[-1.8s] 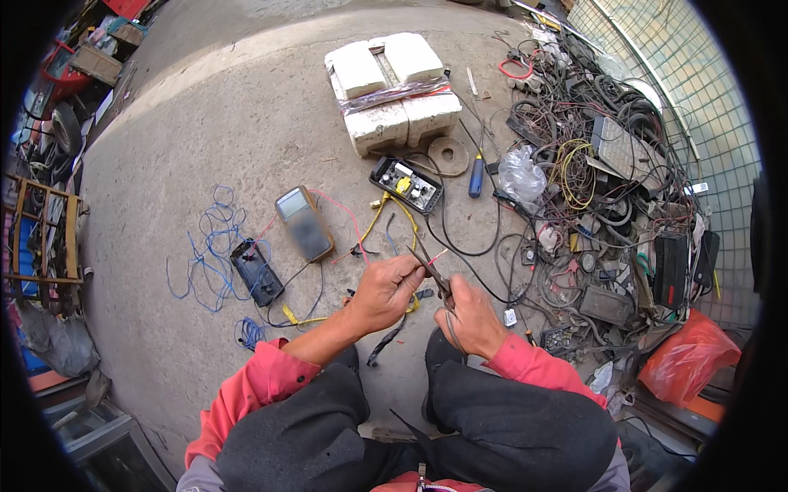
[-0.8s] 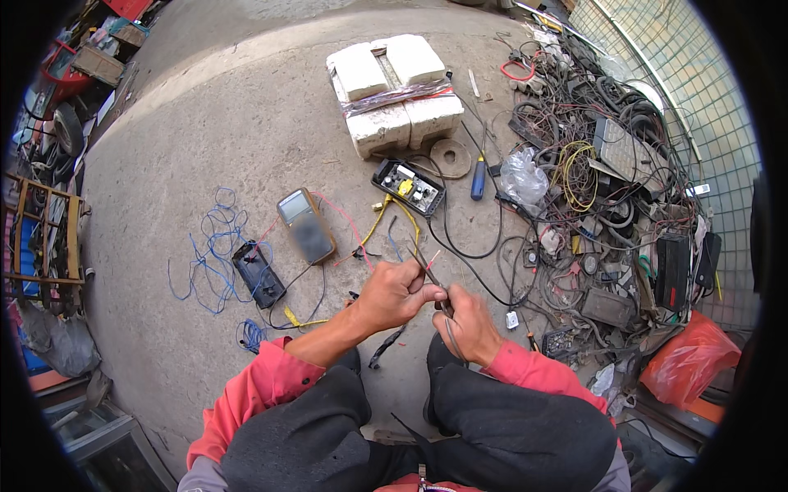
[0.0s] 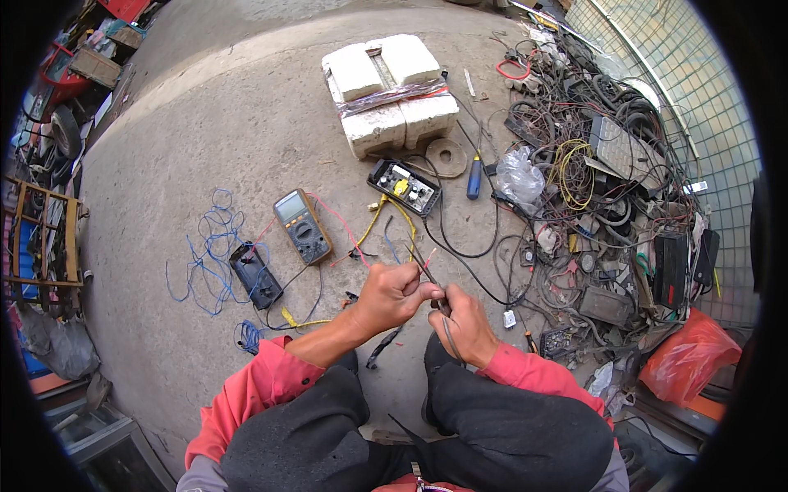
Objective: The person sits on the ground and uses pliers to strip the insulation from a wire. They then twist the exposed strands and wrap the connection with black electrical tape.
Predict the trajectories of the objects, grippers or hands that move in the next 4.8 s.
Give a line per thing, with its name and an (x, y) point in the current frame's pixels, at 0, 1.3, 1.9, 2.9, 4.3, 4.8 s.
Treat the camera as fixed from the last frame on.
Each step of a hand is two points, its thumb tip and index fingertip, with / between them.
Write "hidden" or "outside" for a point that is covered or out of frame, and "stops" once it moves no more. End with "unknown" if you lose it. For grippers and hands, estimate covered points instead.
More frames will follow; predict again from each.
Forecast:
metal scissors: (438, 293) (446, 294) (484, 296) hidden hidden (460, 298)
left hand: (442, 289)/(402, 294) (448, 276)/(405, 291) (429, 288)/(387, 298) (418, 302)/(409, 301) (410, 305)/(408, 301) (410, 307)/(409, 302)
right hand: (436, 311)/(447, 308) (435, 306)/(434, 304) (479, 305)/(489, 312) (429, 300)/(435, 295) (430, 303)/(435, 289) (431, 300)/(426, 315)

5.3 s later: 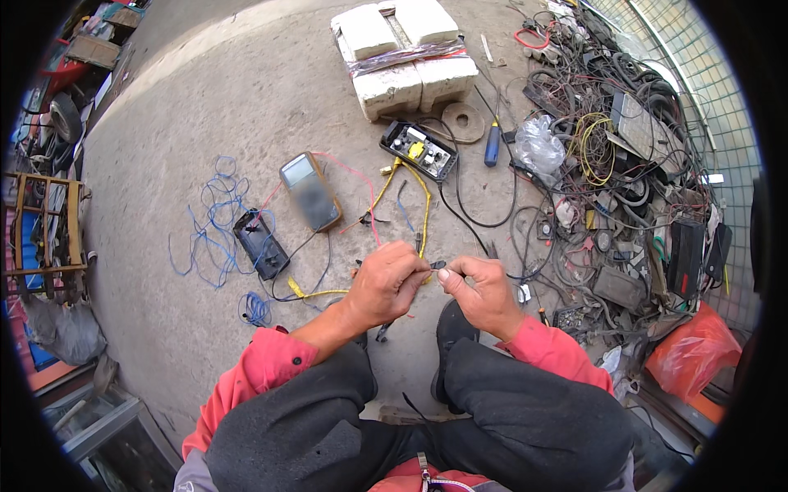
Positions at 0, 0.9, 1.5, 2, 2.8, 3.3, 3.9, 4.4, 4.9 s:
thin red multimeter lead wire: (372, 197) (370, 192) (339, 170) (334, 174) (348, 175) (351, 176) (337, 175) stops
yellow and black wire harness: (426, 226) (426, 226) (421, 255) (422, 256) (463, 231) (472, 232) (481, 226) (521, 246) (518, 245)
left hand: (425, 276)/(424, 271) (421, 276)/(420, 272) (359, 230)/(355, 229) (345, 234)/(341, 233) (353, 236)/(350, 235) (352, 235)/(348, 236) (327, 228)/(325, 227) (329, 229)/(327, 228) (333, 229)/(331, 230)
right hand: (444, 277)/(447, 281) (445, 271)/(447, 286) (430, 284)/(429, 277) (424, 292)/(415, 281) (501, 233)/(489, 218) (532, 222)/(520, 210) (574, 215)/(573, 205) (610, 232)/(619, 224) (584, 224)/(594, 210)

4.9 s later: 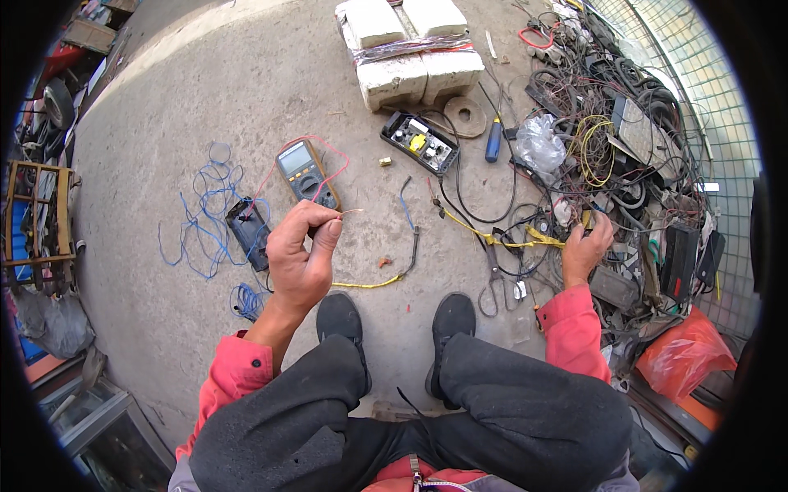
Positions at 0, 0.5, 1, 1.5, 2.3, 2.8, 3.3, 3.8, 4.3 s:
thin red multimeter lead wire: (343, 166) (346, 168) (338, 166) (343, 166) (340, 169) (338, 172) (343, 171) (352, 176) (356, 178)
yellow and black wire harness: (523, 244) (499, 245) stops
small orange clip connector: (385, 262) (385, 262) (385, 262) (385, 262) (385, 261) (390, 248) (399, 225) (393, 239) (394, 242)
left hand: (339, 220)/(337, 221) (341, 225)/(339, 223) (337, 232)/(335, 231) (330, 228)/(330, 226) (342, 233)/(341, 231) (351, 239)/(347, 239) (370, 241)/(368, 239) (377, 243)/(379, 237) (386, 253)/(389, 243)
right hand: (583, 225)/(594, 212) (435, 266)/(436, 260) (436, 269)/(437, 262) (441, 268)/(441, 261) (402, 265)/(395, 260) (397, 265)/(395, 261) (417, 216)/(409, 210) (413, 231)/(405, 219) (415, 234)/(402, 223)

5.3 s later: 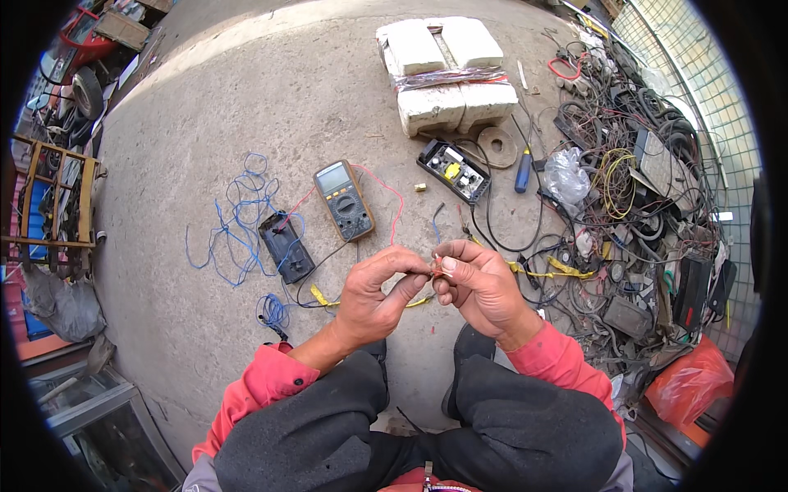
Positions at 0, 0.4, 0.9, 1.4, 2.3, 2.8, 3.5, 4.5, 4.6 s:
small orange clip connector: (438, 269) (435, 268) (437, 272) (428, 284) (436, 271) hidden hidden (433, 252) (435, 254)
right hand: (450, 260)/(437, 253) (450, 262)/(439, 254) (449, 262)/(442, 253) (446, 266)/(443, 258) (445, 281)/(445, 274) (443, 277)/(436, 272) (441, 270)/(442, 266) (450, 262)/(442, 256) (453, 261)/(440, 257)

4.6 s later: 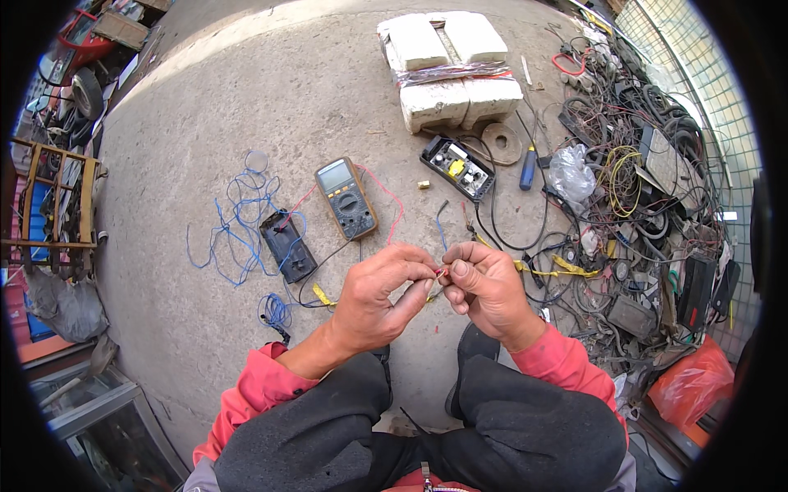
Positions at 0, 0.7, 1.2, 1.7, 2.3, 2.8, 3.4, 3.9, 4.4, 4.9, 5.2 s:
thin red multimeter lead wire: (401, 210) (399, 210) (394, 208) (389, 206) (392, 207) (392, 208) (389, 208) (370, 211) (379, 210) (386, 212) (388, 212)
left hand: (426, 283)/(432, 275) (424, 284)/(428, 278) (424, 286)/(429, 280) (425, 284)/(424, 280) (431, 280)/(428, 279) (430, 274)/(428, 271) (434, 267)/(434, 268) (435, 266)/(432, 275) (434, 263)/(431, 256) (437, 271)/(437, 264) (436, 269)/(439, 272)
right hand: (458, 262)/(445, 257) (459, 258)/(436, 263) (458, 259)/(435, 270) (444, 281)/(438, 271) (449, 274)/(444, 267) (450, 274)/(444, 266) (445, 272)/(450, 264) (441, 283)/(445, 271) (449, 268)/(449, 261) stops

